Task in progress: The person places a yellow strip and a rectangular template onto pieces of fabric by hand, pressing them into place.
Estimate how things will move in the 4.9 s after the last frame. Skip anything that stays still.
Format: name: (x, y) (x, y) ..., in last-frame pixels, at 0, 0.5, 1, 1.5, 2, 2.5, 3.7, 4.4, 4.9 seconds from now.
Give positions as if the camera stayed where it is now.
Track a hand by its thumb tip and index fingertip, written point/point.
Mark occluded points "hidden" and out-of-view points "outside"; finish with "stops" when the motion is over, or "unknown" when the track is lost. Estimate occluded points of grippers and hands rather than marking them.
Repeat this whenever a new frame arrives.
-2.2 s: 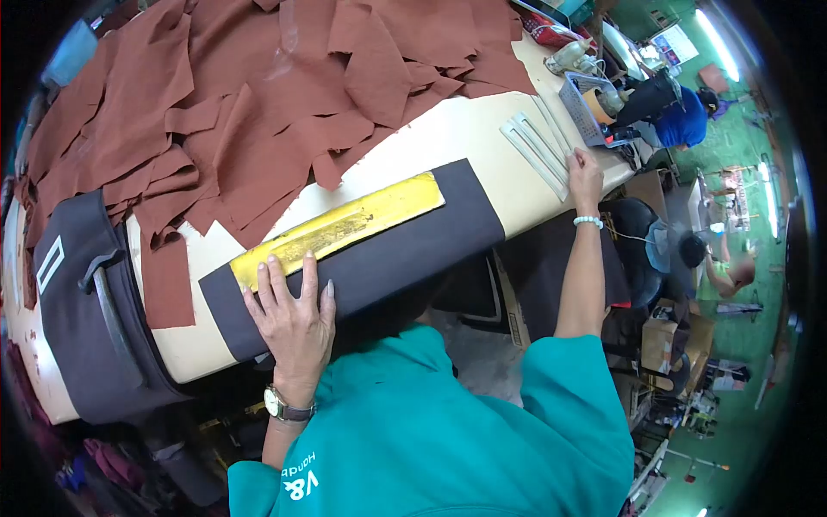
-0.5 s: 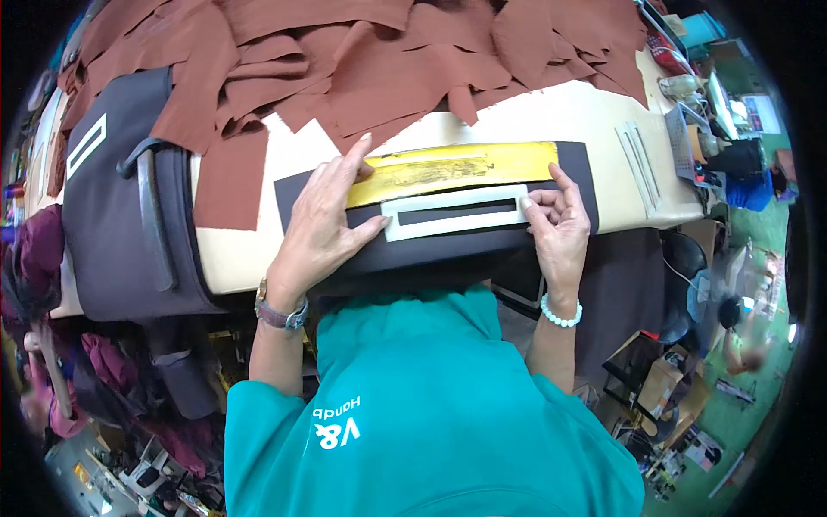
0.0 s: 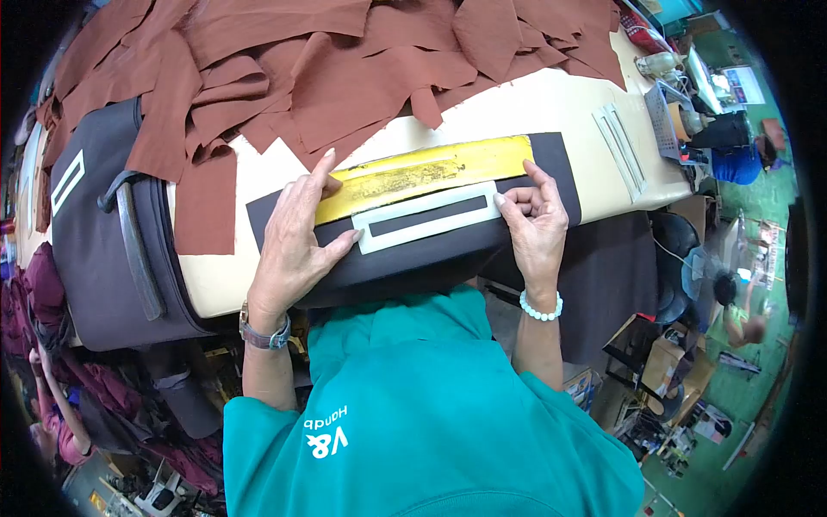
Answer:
yellow strip: (424, 174) (424, 174) (424, 174) (424, 174) (424, 174) (416, 169) (590, 128) stops
white rectangular slotted template: (428, 217) (421, 217) (422, 216) (426, 216) (428, 215) (429, 220) (301, 269) (54, 226) (75, 173)
dark gray fabric panel: (426, 255) (426, 255) (426, 255) (426, 255) (426, 255) (427, 274) (310, 311) (84, 330) (94, 277)
left hand: (351, 236)/(332, 150) (358, 254)/(368, 233) (358, 271)/(369, 233) (386, 293)/(382, 242) (378, 292)/(366, 250) (324, 280)/(287, 247) (183, 363)/(165, 354) (39, 266)/(28, 259) (69, 184)/(55, 194)
right hand: (500, 197)/(522, 165) (484, 209)/(484, 190) (440, 238)/(436, 192) (474, 233)/(478, 190) (503, 240)/(511, 206) (477, 188)/(494, 143) (514, 181)/(530, 174) (106, 173)/(93, 151) (119, 150)/(114, 118)

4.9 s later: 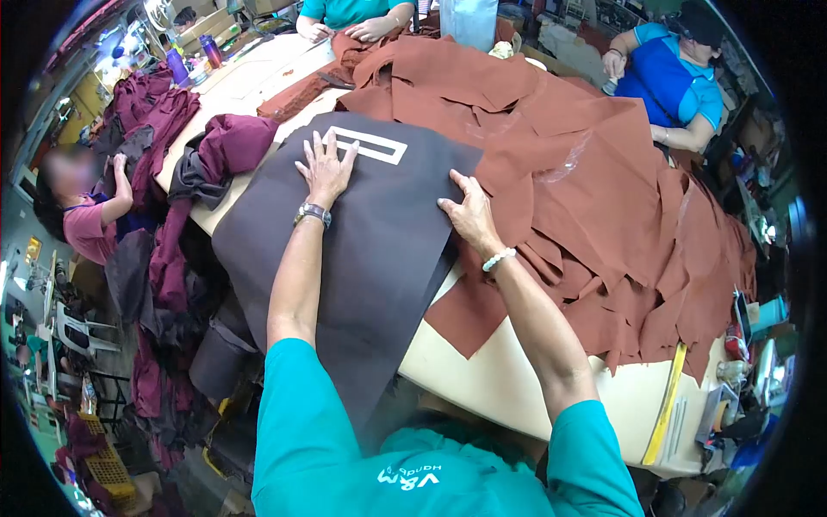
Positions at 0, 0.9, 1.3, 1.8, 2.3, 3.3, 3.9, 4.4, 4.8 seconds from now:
dark gray fabric panel: (362, 258) (377, 254) (415, 301) stops
dark gray fabric panel: (619, 509) (619, 509) (619, 509) (619, 509) (619, 509) outside (672, 497) (650, 465) (619, 425)
hammer: hidden hidden (465, 284) (388, 276) (406, 275) stops
left hand: (357, 147)/(330, 129) (399, 151)/(366, 130) (401, 155)/(365, 130) unknown
right hand: (442, 201)/(453, 173) (398, 274)/(393, 258) (461, 277)/(458, 268) (378, 281)/(377, 272) (608, 390)/(622, 376) outside (717, 489)/(721, 485) unknown

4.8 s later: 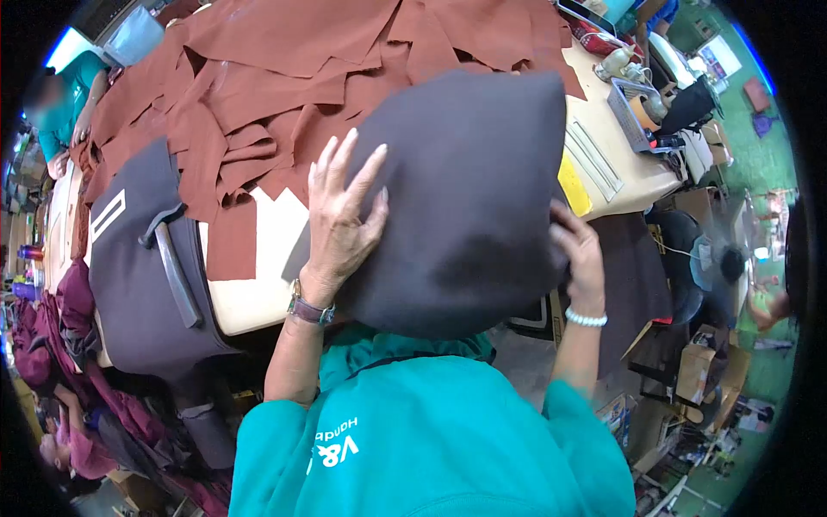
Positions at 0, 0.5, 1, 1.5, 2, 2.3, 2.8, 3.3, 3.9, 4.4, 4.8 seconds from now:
yellow strip: (572, 185) (572, 185) (572, 185) (572, 185) (572, 185) (572, 185) (572, 185) (572, 185) (572, 185) (572, 185) (547, 137)
dark gray fabric panel: (452, 207) (480, 294) (431, 349) (421, 328) (437, 269) (443, 323) (360, 241) (369, 233) (395, 222) (407, 233) (404, 261)
left hand: (381, 192)/(380, 146) (397, 293)/(381, 250) (409, 354)/(414, 323) (420, 372)/(399, 291) (320, 292)/(327, 299) (231, 325)/(268, 318) (226, 214)/(242, 207) (239, 232)/(209, 207) (368, 254)/(350, 215) (378, 273)/(354, 233) (378, 267)/(352, 226)
right hand: (554, 231)/(550, 205) (540, 262)/(561, 241) (419, 317)/(417, 296) (430, 289)/(434, 286) (548, 250)/(541, 252) (605, 286)/(608, 282) (448, 200)/(479, 168) (523, 189)/(535, 179) (453, 215)/(476, 175) (475, 229)/(494, 197) (565, 191)/(589, 187)

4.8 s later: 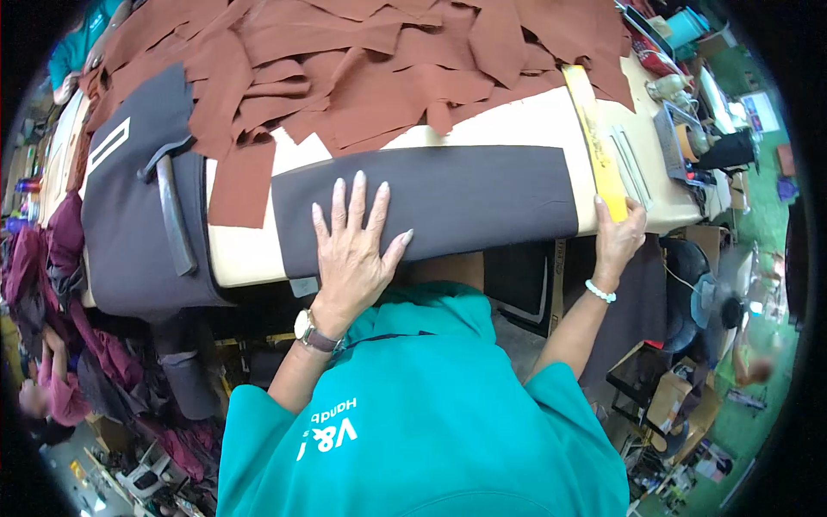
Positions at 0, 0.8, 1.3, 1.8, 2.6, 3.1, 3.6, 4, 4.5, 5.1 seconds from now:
yellow strip: (596, 140) (418, 202) (408, 200) (418, 191) (420, 176) stops
left hand: (404, 237)/(383, 187) (373, 244)/(286, 200) (355, 257)/(296, 219) (356, 249)/(328, 213) (354, 236)/(327, 199) stops
right hand: (602, 198)/(625, 200) (519, 188)/(550, 170) (521, 197)/(539, 174) (515, 209)/(523, 191) (502, 208)/(516, 179) (505, 209)/(518, 178) (506, 208)/(516, 178) (504, 210)/(517, 179) (504, 209)/(517, 178) (514, 179)/(525, 176)

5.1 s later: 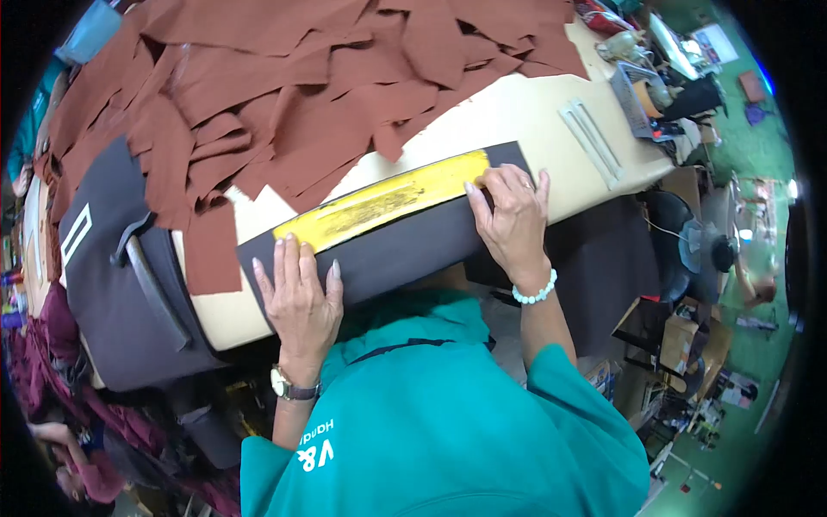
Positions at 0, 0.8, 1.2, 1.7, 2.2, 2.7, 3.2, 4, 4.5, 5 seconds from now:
white rectangular slotted template: (587, 146) (572, 140) (591, 126) (546, 107) (340, 225) (418, 283) (410, 237) (396, 240) stops
white rectangular slotted template: (598, 138) (576, 141) (595, 126) (577, 101) (622, 111) (587, 125) stops
left hand: (332, 270)/(303, 241) (334, 257)/(322, 228) (332, 256)/(322, 226) (363, 240)/(338, 202) (377, 243)/(393, 226) (392, 319)/(382, 318) (312, 249)/(309, 211) (332, 268)/(308, 208) (332, 268)/(309, 208) (332, 288)/(345, 263)
right hand: (474, 188)/(485, 181) (601, 178)/(600, 170) (613, 165)/(603, 163) (589, 158)/(582, 149) (621, 162)/(619, 147) (470, 263)/(462, 220) (469, 211)/(476, 181) (463, 213)/(477, 183) (463, 215)/(477, 185) (443, 232)/(441, 216)

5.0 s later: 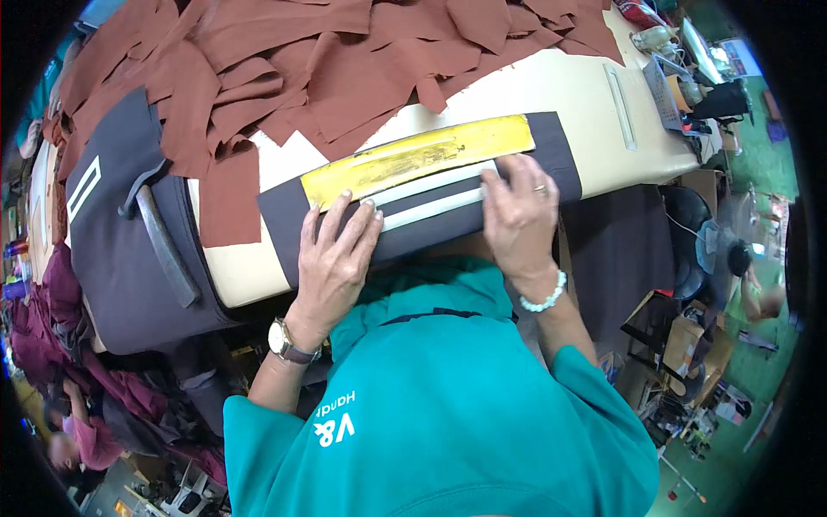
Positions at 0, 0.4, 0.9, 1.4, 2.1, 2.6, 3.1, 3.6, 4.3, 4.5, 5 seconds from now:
yellow strip: (417, 156) (417, 156) (417, 156) (417, 156) (417, 156) (417, 156) (417, 156) (424, 138) (560, 60) (616, 101) (616, 101)
white rectangular slotted template: (429, 195) (431, 195) (433, 193) (430, 194) (424, 198) (424, 198) (424, 198) (424, 198) (424, 198) (424, 198) (371, 210)
dark gray fabric panel: (426, 233) (426, 233) (426, 233) (426, 233) (426, 233) (426, 233) (426, 233) (426, 233) (426, 233) (495, 210) (374, 256)
left hand: (361, 242)/(378, 215) (358, 253)/(375, 216) (374, 258)/(386, 222) (371, 261)/(376, 228) (353, 243)/(322, 204) (326, 225)/(284, 195) (324, 227)/(289, 199) (323, 232)/(278, 205) (312, 241)/(279, 218) (313, 243)/(294, 218) (253, 289)/(255, 268)
right hand: (483, 190)/(482, 174) (439, 215)/(433, 170) (454, 229)/(451, 187) (508, 212)/(514, 180) (442, 146)/(447, 100) (460, 152)/(471, 97) (381, 149)/(388, 79) (438, 145)/(458, 98) (616, 121)/(621, 112) (592, 165)/(606, 158) (527, 167)/(536, 162)

